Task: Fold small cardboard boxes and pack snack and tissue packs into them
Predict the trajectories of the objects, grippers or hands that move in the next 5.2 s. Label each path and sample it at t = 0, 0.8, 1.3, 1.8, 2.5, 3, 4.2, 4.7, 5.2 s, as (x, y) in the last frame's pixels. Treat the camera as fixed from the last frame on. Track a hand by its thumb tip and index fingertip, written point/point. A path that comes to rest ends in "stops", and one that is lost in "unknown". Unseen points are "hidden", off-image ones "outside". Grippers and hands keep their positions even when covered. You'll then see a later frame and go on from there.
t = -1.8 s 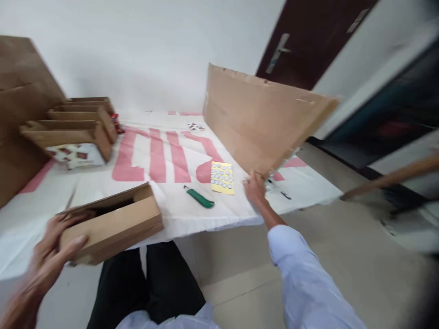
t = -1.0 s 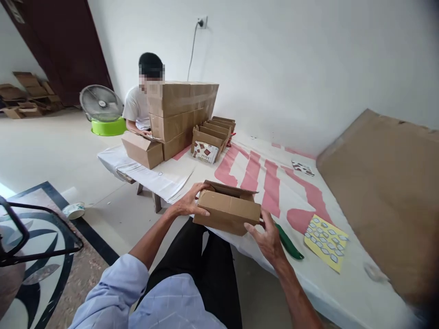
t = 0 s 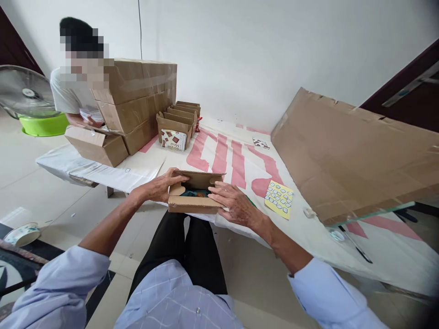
small open cardboard box: (195, 193) (202, 192) (201, 192) (205, 191) (205, 192) (200, 189) (202, 193) (195, 182) (184, 164)
cartoon-printed soft pack: (195, 193) (195, 193) (195, 193) (195, 193) (195, 193) hidden hidden (202, 164) (216, 171)
left hand: (175, 203)/(188, 181) (177, 200)/(187, 184) (182, 202)/(193, 195) (180, 201)/(192, 191) (183, 204)/(178, 181) (188, 199)/(181, 161) (185, 203)/(182, 163) (182, 190)/(175, 156) (175, 171)/(162, 146)
right hand: (219, 206)/(208, 199) (221, 204)/(227, 200) (218, 199)/(224, 197) (226, 202)/(232, 200) (222, 211)/(230, 210) (208, 191)/(219, 197) unknown

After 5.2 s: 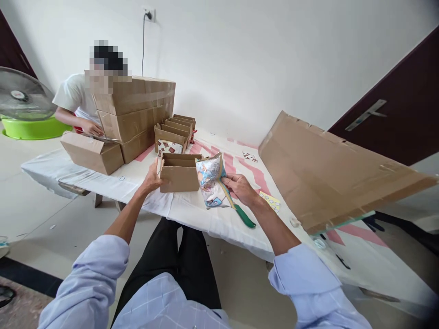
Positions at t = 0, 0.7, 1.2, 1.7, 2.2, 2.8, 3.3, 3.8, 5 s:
small open cardboard box: (180, 174) (184, 174) (195, 174) (221, 179) (221, 179) (221, 179) (221, 179) (221, 179) (213, 172)
cartoon-printed soft pack: (212, 181) (188, 207) (199, 220) (195, 212) (174, 198) (173, 206) (175, 185) (180, 164) (177, 198)
left hand: (172, 181)/(159, 156) (183, 206)/(177, 200) (182, 183)/(178, 174) (190, 215)/(184, 207) (167, 198)/(161, 197) (165, 210)/(160, 207) (164, 187)/(160, 183) (162, 168)/(158, 158) (168, 198)/(165, 190)
right hand: (217, 179)/(220, 184) (215, 213)/(202, 208) (214, 225)/(210, 223) (210, 214)/(207, 211) (186, 199)/(187, 199) (189, 203)/(187, 204) (192, 187)/(189, 185) (206, 167)/(200, 158) (220, 182)/(230, 173)

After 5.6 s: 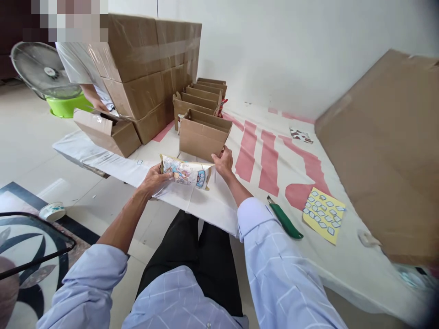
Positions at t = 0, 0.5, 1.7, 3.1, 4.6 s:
small open cardboard box: (204, 136) (190, 115) stops
cartoon-printed soft pack: (186, 173) (185, 163) (184, 147) (186, 142) (188, 135)
left hand: (175, 175)/(173, 167) (175, 165)/(174, 159) (187, 158)/(176, 144) (191, 150)/(183, 140) (140, 162)/(140, 162)
right hand: (212, 155)/(217, 148) (213, 152)/(207, 155) unknown

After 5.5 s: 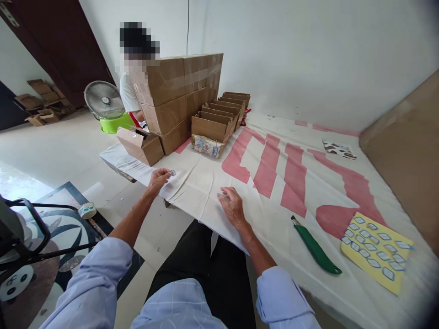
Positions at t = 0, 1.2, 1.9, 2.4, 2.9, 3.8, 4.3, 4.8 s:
small blue-edged sticker label: (172, 173) (241, 218) (403, 290) (353, 255) (348, 258) hidden hidden hidden
left hand: (173, 170)/(169, 175) (240, 221)/(232, 219) (222, 218)/(218, 216) (222, 220)/(219, 219) (222, 219)/(219, 218) (222, 215)/(224, 216) (222, 215)/(224, 216) (220, 226)/(223, 231)
right hand: (221, 195)/(220, 191) (242, 221)/(239, 222) (394, 288)/(396, 295) (359, 260)/(362, 266) (356, 264)/(353, 267) unknown

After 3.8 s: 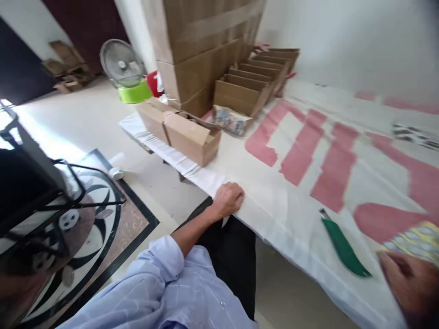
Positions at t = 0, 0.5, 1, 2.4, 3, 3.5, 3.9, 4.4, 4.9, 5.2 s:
small taped cardboard box: (193, 137) (193, 137) (193, 137) (193, 137) (208, 152) (246, 190) (245, 190) (244, 189) stops
piece of clear tape: hidden (198, 124) (198, 124) (198, 124) (198, 124) (198, 124) (229, 145) (276, 175) (269, 175) (284, 172)
left hand: (237, 195)/(240, 197) (238, 196)/(240, 197) (235, 206)/(238, 211) (178, 154)/(175, 143) (181, 154)/(178, 143) (220, 176)/(225, 164) (228, 177)/(231, 167) (227, 172)/(227, 172) (227, 169)/(227, 171) (227, 168)/(224, 174)

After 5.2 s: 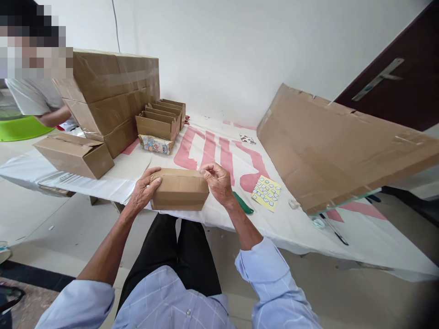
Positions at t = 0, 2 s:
piece of clear tape: (202, 171) (294, 209)
right hand: (201, 170)/(202, 173) (294, 207)/(297, 206)

